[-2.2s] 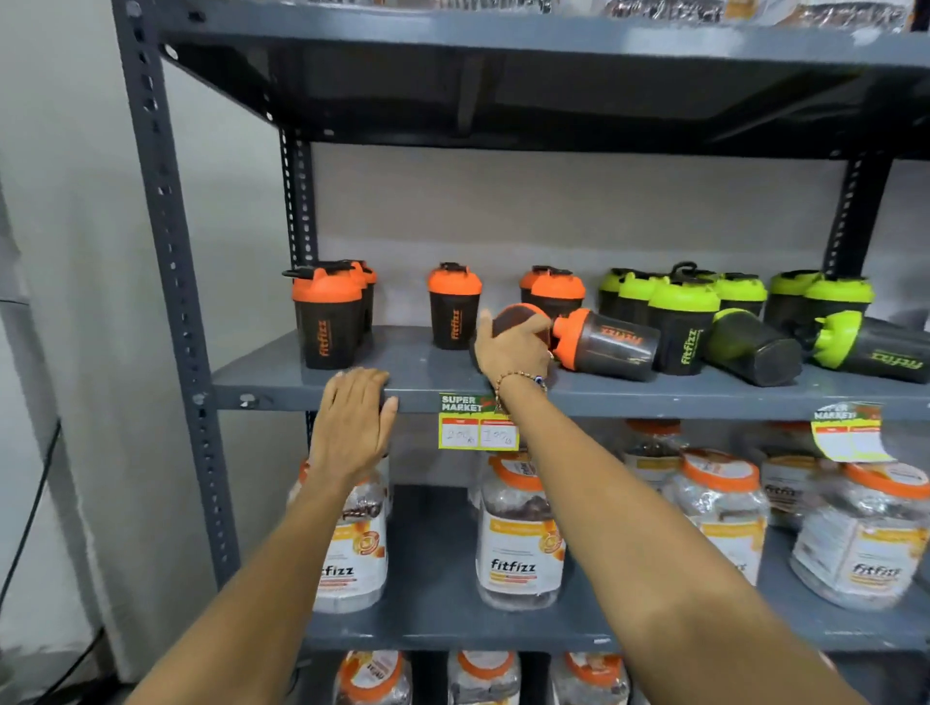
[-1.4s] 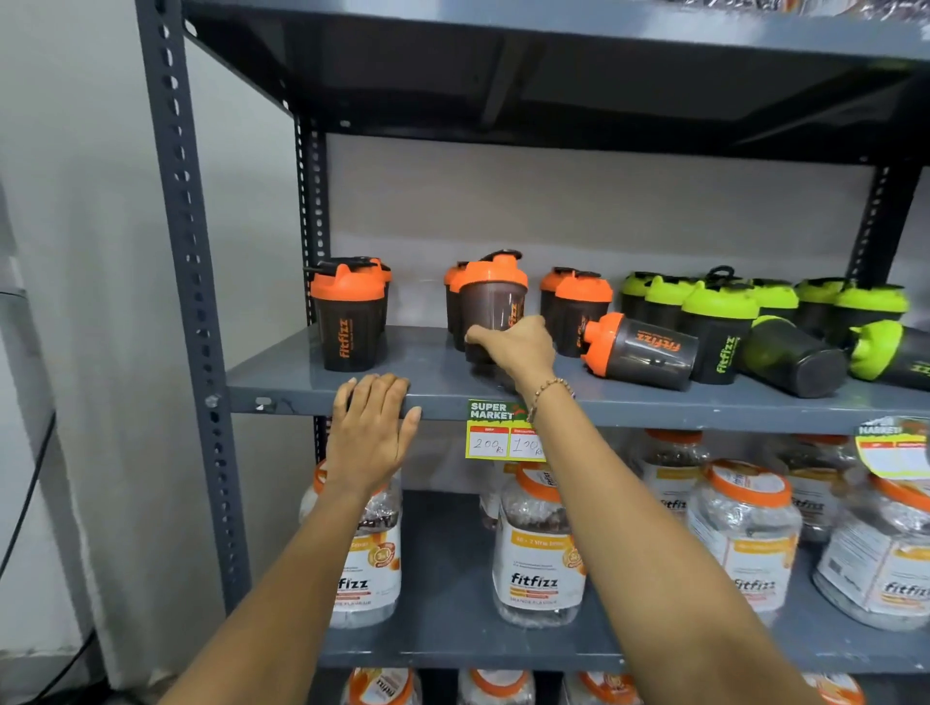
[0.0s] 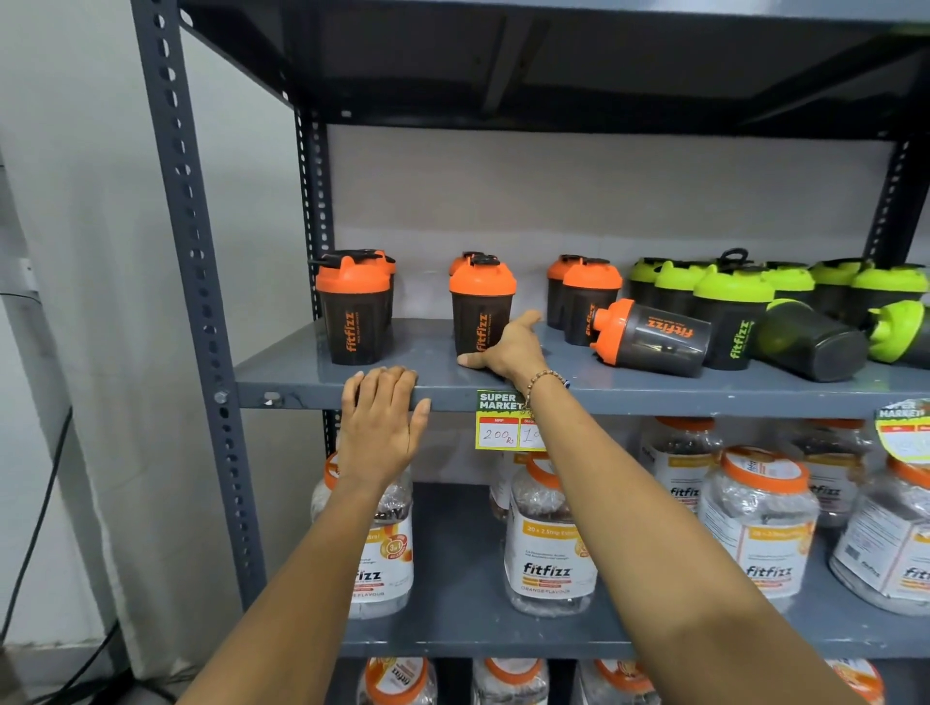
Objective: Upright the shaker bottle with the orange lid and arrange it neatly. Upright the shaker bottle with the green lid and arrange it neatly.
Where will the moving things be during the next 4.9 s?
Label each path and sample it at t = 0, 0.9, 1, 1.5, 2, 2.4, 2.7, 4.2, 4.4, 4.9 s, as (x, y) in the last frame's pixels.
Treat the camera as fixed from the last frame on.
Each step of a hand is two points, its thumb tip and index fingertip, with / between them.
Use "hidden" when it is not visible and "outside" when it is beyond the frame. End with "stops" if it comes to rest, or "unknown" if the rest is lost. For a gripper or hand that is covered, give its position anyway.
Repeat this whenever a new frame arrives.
orange-lid shaker bottle: (652, 339) (639, 337) (633, 334) (606, 304) (609, 311) stops
green-lid shaker bottle: (809, 342) (809, 342) (809, 342) (809, 342) (809, 342) (809, 342) (809, 342) (847, 334) (839, 338) (852, 318)
left hand: (419, 398)/(405, 380) (556, 390)/(537, 385) (551, 396)/(534, 386) (552, 391)/(533, 379) (554, 393)/(535, 380) (555, 395)/(534, 382) (557, 392)/(538, 383) (764, 400)/(728, 386) (776, 398)/(737, 385) (799, 395)/(762, 383)
right hand: (460, 358)/(510, 325) (662, 369)/(672, 321) (651, 364)/(671, 326) (591, 328)/(635, 317) (585, 336)/(640, 316) (582, 343)/(643, 321) (696, 356)/(714, 344) (842, 354)/(881, 330) (848, 363)/(867, 333) (838, 343)/(881, 335)

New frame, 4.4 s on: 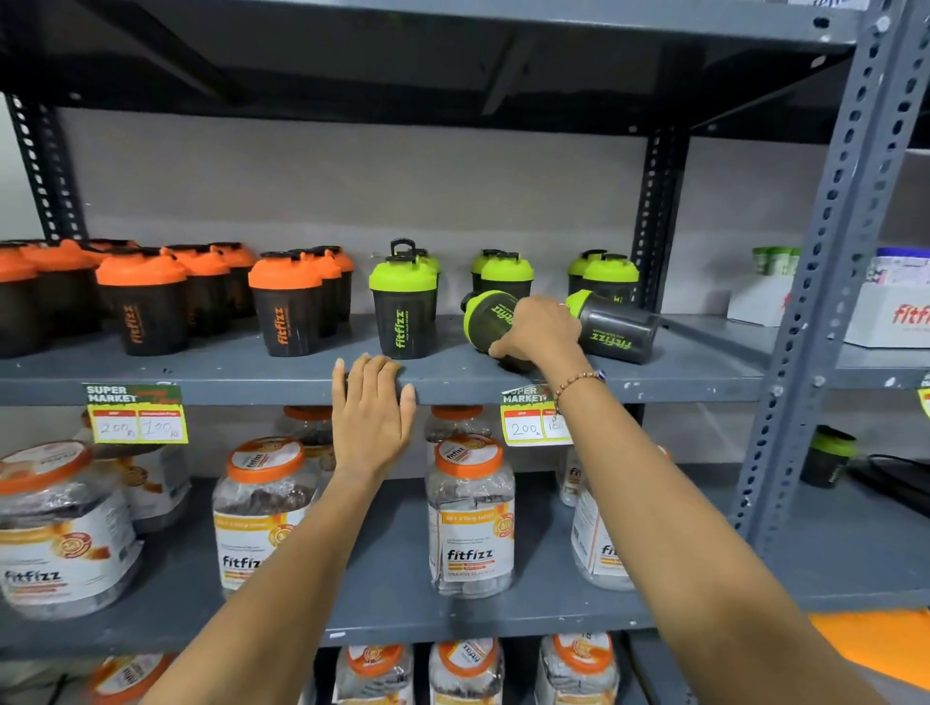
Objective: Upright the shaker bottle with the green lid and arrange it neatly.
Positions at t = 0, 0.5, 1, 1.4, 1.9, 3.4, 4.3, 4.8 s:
green-lid shaker bottle: (497, 326) (510, 306) (515, 303) (513, 307) (513, 307) (513, 307) (519, 305) (522, 305)
green-lid shaker bottle: (612, 327) (612, 327) (612, 327) (612, 327) (598, 324) (626, 306) stops
left hand: (405, 385)/(391, 373) (432, 382)/(417, 371) (432, 382)/(416, 369) (430, 381)/(417, 372) (519, 387)/(508, 376) (516, 334)/(476, 310) (545, 347)/(493, 331) (547, 345)/(494, 330)
right hand: (488, 349)/(522, 321) (481, 330)/(535, 323) (485, 335)/(537, 322) (536, 345)/(547, 341) (601, 353)/(627, 312) (610, 333)/(654, 306) (610, 340)/(650, 317) (610, 342)/(650, 320)

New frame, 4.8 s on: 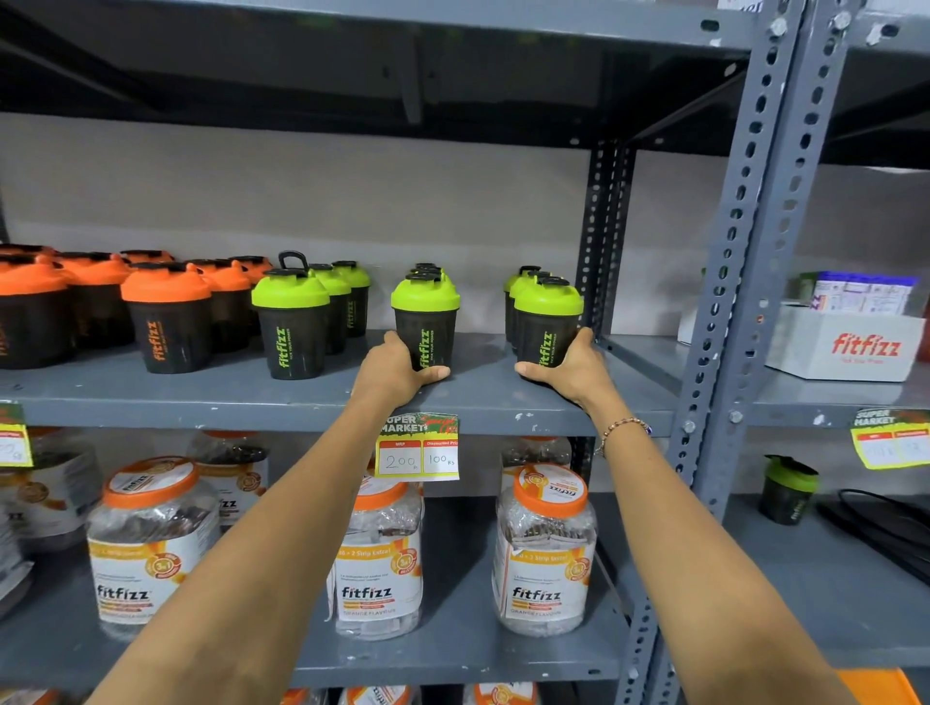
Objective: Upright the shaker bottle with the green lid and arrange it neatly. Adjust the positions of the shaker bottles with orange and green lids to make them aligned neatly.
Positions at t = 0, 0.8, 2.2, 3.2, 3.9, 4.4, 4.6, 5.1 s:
left hand: (449, 368)/(398, 350) (335, 346)/(325, 345) (186, 364)/(150, 344) outside outside outside outside outside
right hand: (516, 366)/(566, 343) (430, 366)/(424, 365) (251, 366)/(316, 345) outside/(52, 325) outside/(69, 331) outside/(67, 331) stops

